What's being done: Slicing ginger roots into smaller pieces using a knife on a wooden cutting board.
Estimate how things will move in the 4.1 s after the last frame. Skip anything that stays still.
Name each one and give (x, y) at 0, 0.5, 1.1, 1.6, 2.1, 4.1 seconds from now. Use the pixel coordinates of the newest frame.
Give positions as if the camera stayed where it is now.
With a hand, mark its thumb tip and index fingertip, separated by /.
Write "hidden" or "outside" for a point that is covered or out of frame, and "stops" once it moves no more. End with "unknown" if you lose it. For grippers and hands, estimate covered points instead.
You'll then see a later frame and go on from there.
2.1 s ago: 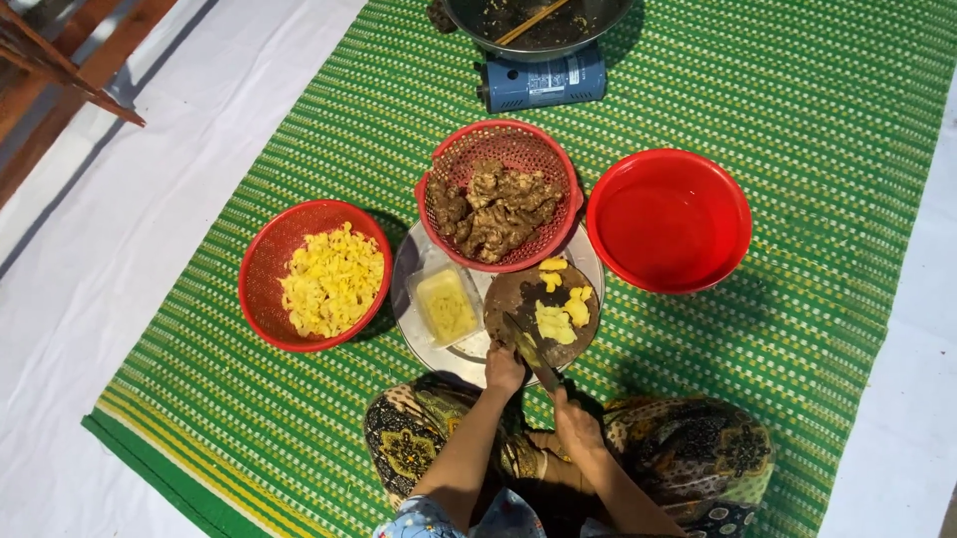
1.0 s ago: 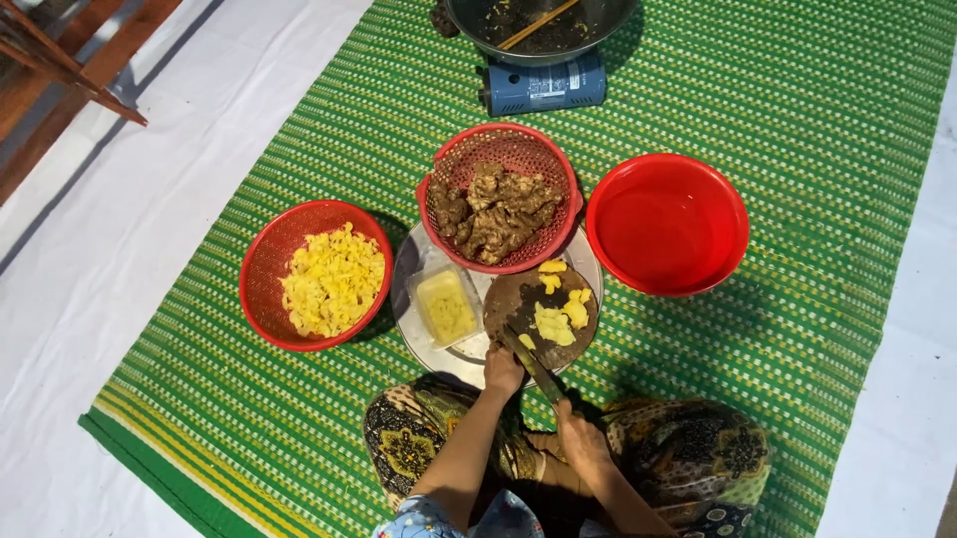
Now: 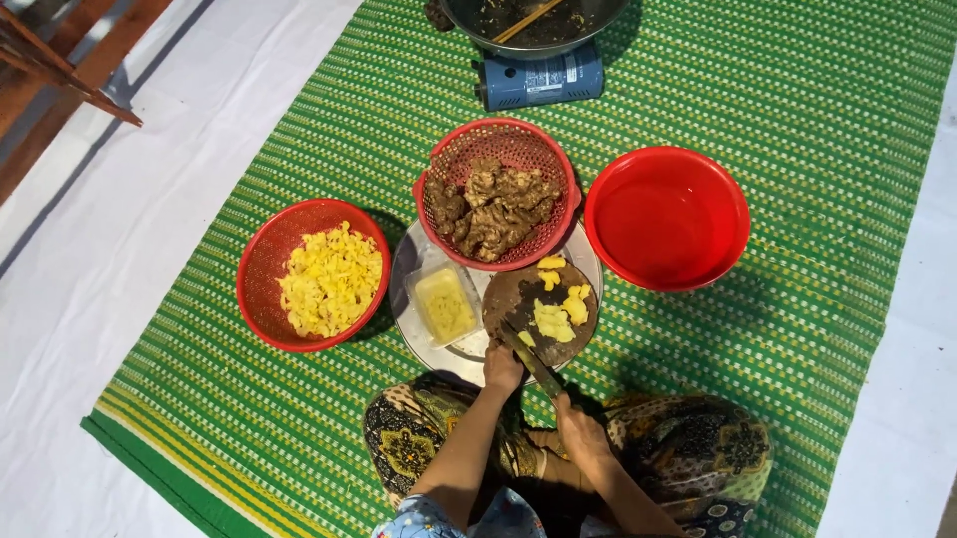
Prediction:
left hand: (512, 365)/(512, 365) (516, 358)/(514, 358) (515, 361)/(508, 351) (521, 358)/(513, 358) (514, 361)/(514, 354) (507, 356)/(509, 341)
right hand: (562, 411)/(569, 400) (578, 395)/(580, 387) (565, 398)/(568, 391) (557, 397)/(559, 381) (566, 406)/(560, 383) (584, 416)/(564, 397)

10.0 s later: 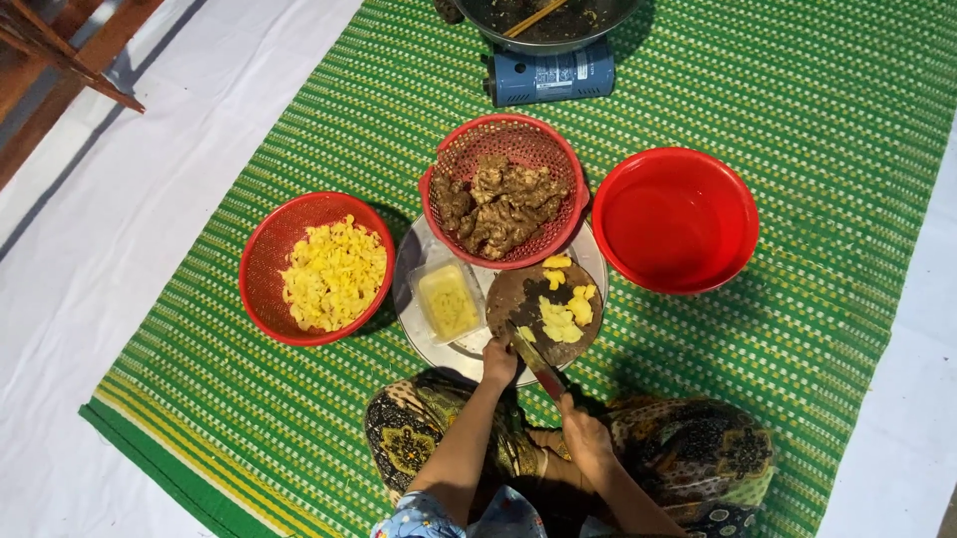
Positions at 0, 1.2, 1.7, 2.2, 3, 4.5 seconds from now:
large kitchen knife: (540, 368) (531, 346) (532, 345) (555, 348) (556, 358) (564, 372)
left hand: (512, 352)/(511, 333) (518, 355)/(515, 340) (516, 350)/(519, 340) (513, 350)/(514, 335) (519, 334)/(517, 319) (568, 512)/(568, 493)
right hand: (581, 429)/(577, 431) (559, 387)/(560, 370) (553, 380)/(558, 373) (571, 396)/(574, 392) (579, 411)/(583, 400) (572, 416)/(577, 407)

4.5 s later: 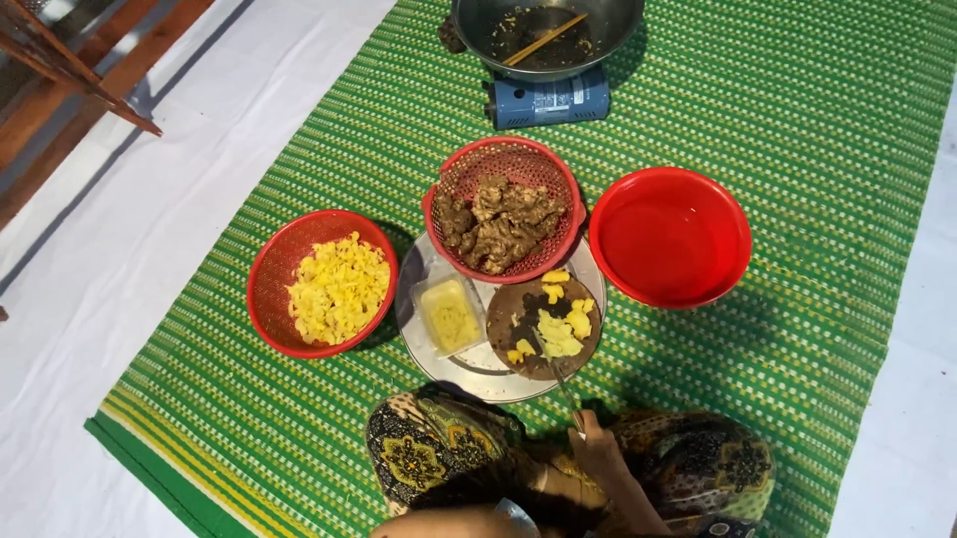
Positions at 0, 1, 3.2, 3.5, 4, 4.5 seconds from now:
large kitchen knife: (562, 386) (540, 382) (525, 369) (519, 360) (520, 363) (525, 367)
left hand: (567, 519)/(567, 500) (512, 367)/(510, 364) (516, 370)/(514, 363) (510, 370)/(516, 361) (513, 365)/(515, 355) (512, 364)/(512, 363)
right hand: (571, 429)/(576, 420) (584, 427)/(580, 415) (555, 413)/(559, 405) (545, 396)/(552, 398) (545, 399)/(554, 409) (554, 407)/(558, 401)

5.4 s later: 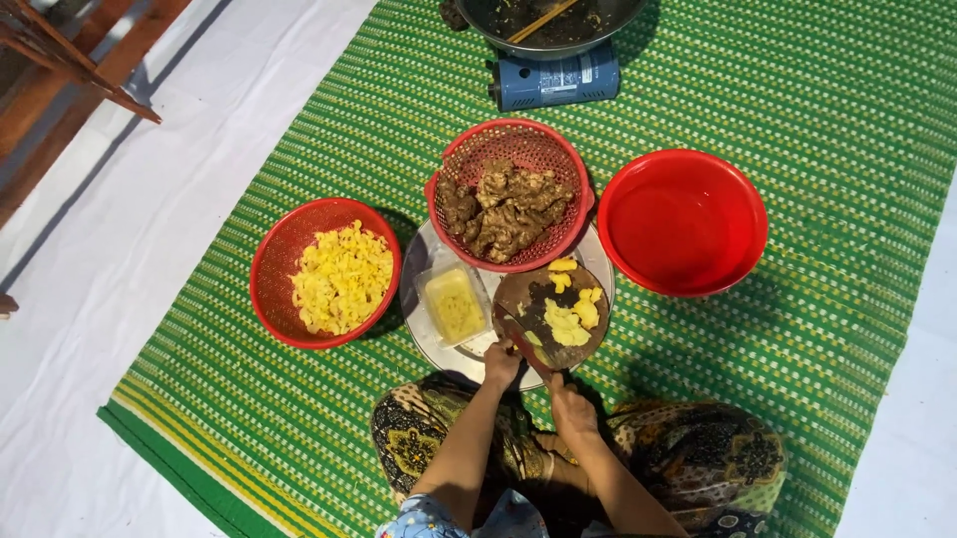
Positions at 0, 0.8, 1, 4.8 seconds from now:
large kitchen knife: (531, 354) (546, 366) (555, 365) (548, 377)
right hand: (565, 390)/(564, 373) (585, 407)/(581, 391) (568, 405)/(571, 401) (596, 453)/(588, 439)

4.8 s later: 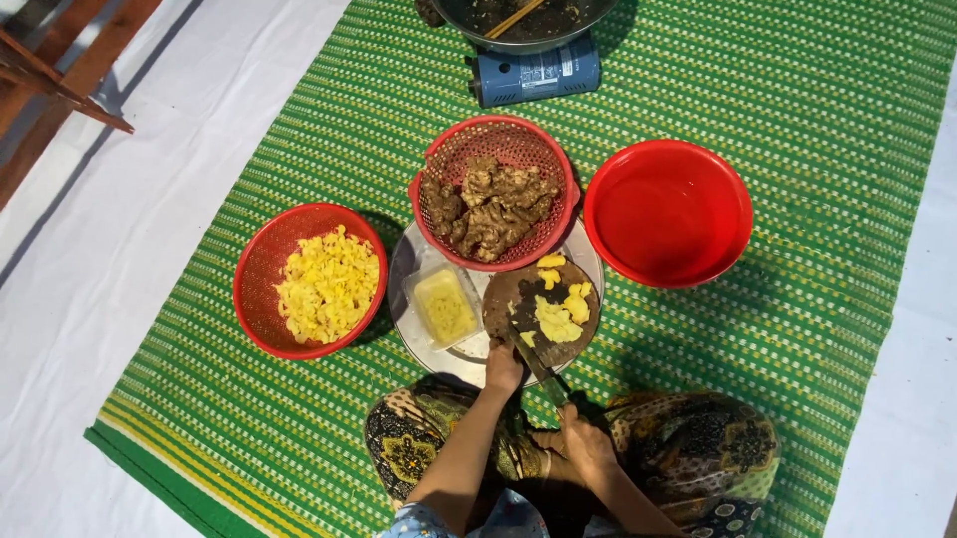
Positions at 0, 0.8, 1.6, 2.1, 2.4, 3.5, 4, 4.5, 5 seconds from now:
large kitchen knife: (541, 372) (528, 356) (524, 349) (524, 348) (529, 353) (553, 353) (540, 365) stops
right hand: (591, 446)/(583, 432) (555, 398)/(559, 394) (551, 397)/(554, 390) (555, 396)/(557, 388) (558, 399)/(560, 379) (571, 387)/(573, 381) (581, 406)/(579, 388) (588, 418)/(573, 405) (586, 433)/(577, 418)

